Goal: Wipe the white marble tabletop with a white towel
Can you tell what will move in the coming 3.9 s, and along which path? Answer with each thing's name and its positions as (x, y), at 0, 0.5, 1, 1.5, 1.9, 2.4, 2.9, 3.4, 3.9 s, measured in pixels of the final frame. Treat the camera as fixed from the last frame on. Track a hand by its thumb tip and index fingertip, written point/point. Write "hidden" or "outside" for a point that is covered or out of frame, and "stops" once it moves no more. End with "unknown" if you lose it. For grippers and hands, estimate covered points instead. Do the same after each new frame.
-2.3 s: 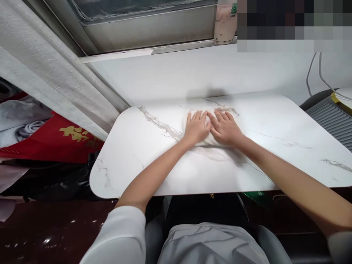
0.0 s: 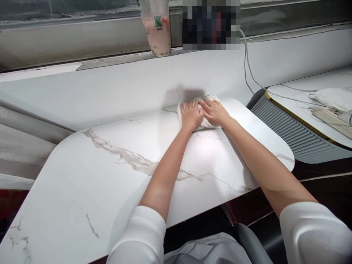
white towel: (200, 114) (214, 137) (232, 163) (222, 117) (217, 107) (233, 127) (266, 159) (237, 116) (228, 107)
left hand: (199, 108)/(197, 102) (214, 132)/(210, 121) (236, 158)/(230, 140) (219, 112)/(217, 105) (214, 100)/(213, 96) (233, 123)/(230, 114) (267, 153)/(257, 137) (237, 113)/(233, 105) (225, 104)/(225, 98)
right hand: (201, 111)/(198, 102) (215, 137)/(210, 122) (237, 163)/(232, 143) (222, 114)/(217, 106) (217, 101)/(213, 97) (236, 127)/(231, 115) (267, 155)/(257, 139) (239, 112)/(232, 104) (228, 103)/(224, 96)

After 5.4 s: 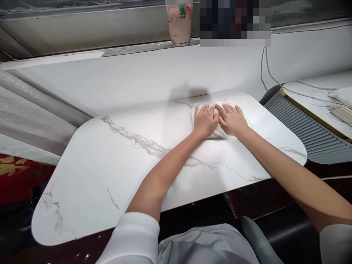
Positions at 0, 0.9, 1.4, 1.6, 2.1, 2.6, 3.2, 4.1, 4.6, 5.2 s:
white towel: (218, 120) (209, 116) (210, 169) (206, 174) (185, 127) (176, 113) (176, 145) (147, 136) (141, 119) (141, 151)
left hand: (215, 113)/(215, 106) (205, 111)/(205, 104) (210, 166)/(204, 147) (206, 171)/(200, 151) (179, 120)/(180, 115) (168, 103)/(172, 100) (169, 141)/(170, 130) (139, 132)/(142, 123) (133, 114)/(136, 108) (133, 148)/(136, 137)
right hand: (218, 115)/(215, 106) (208, 113)/(207, 103) (208, 166)/(205, 147) (204, 169)/(200, 149) (182, 123)/(180, 112) (173, 106)/(172, 99) (173, 141)/(172, 127) (144, 133)/(142, 122) (138, 115)/(137, 109) (137, 149)/(136, 134)

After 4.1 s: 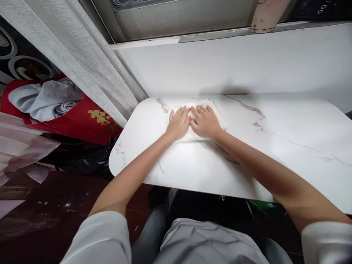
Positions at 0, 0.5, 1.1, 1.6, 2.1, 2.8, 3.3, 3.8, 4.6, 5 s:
white towel: (193, 122) (188, 106) (186, 134) (184, 163) (163, 119) (155, 108) (146, 139) (149, 167) (165, 111) (167, 105)
left hand: (188, 116)/(190, 109) (184, 99)/(186, 95) (181, 129)/(183, 121) (177, 160)/(180, 145) (160, 115)/(163, 108) (151, 103)/(152, 97) (143, 133)/(145, 122) (143, 160)/(147, 145) (161, 105)/(162, 99) (164, 99)/(165, 94)
right hand: (191, 118)/(191, 108) (188, 101)/(187, 95) (184, 131)/(185, 118) (180, 162)/(180, 142) (162, 117)/(162, 106) (153, 104)/(154, 95) (145, 137)/(145, 122) (145, 164)/(146, 145) (163, 106)/(162, 100) (167, 101)/(164, 94)

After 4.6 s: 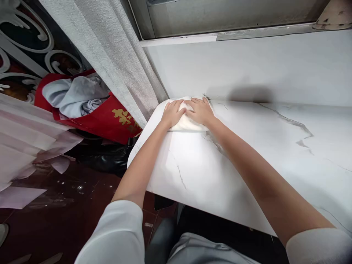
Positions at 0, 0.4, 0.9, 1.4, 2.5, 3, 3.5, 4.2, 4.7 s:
white towel: (187, 114) (189, 109) (194, 128) (215, 178) (225, 116) (230, 113) (240, 137) (275, 196) (282, 167)
left hand: (184, 108)/(184, 101) (187, 102)/(188, 96) (191, 122)/(192, 113) (210, 169)/(208, 150) (223, 110)/(223, 102) (228, 106)/(227, 98) (240, 129)/(237, 118) (278, 188)/(266, 163) (284, 156)/(279, 140)
right hand: (187, 110)/(185, 102) (190, 104)/(188, 97) (194, 124)/(193, 113) (215, 173)/(210, 152) (227, 112)/(222, 103) (233, 108)/(226, 100) (245, 132)/(238, 119) (280, 193)/(269, 166) (291, 161)/(282, 142)

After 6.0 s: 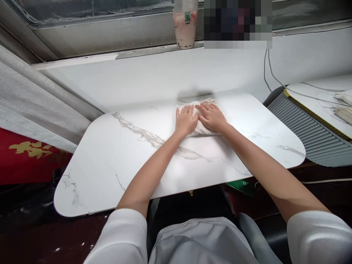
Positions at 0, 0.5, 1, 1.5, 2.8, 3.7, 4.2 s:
white towel: (199, 119) (210, 151) (218, 162) (217, 124) (225, 136) (242, 118) (240, 100)
left hand: (195, 112)/(194, 106) (207, 145)/(204, 132) (216, 155)/(212, 140) (217, 118)/(216, 110) (223, 130)/(219, 120) (239, 113)/(235, 105) (238, 94)/(237, 90)
right hand: (199, 114)/(195, 106) (210, 147)/(204, 133) (219, 158)/(214, 141) (220, 120)/(216, 111) (226, 133)/(221, 121) (242, 115)/(236, 105) (242, 95)/(237, 89)

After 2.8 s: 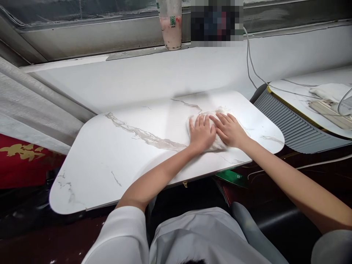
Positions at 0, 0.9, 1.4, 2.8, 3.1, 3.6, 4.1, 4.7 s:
white towel: (214, 131) (230, 114) (228, 97) (239, 141) (230, 132) (208, 107) (198, 104) (197, 142)
left hand: (212, 124)/(208, 116) (226, 108)/(223, 102) (226, 91)/(225, 88) (239, 136)/(235, 124) (229, 126)/(225, 115) (206, 101)/(203, 95) (195, 98)/(194, 93) (193, 137)/(191, 126)
right hand: (215, 127)/(210, 117) (229, 110)/(224, 102) (229, 92)/(225, 87) (241, 138)/(236, 126) (232, 127)/(226, 116) (208, 102)/(205, 95) (198, 99)/(195, 92) (195, 140)/(192, 126)

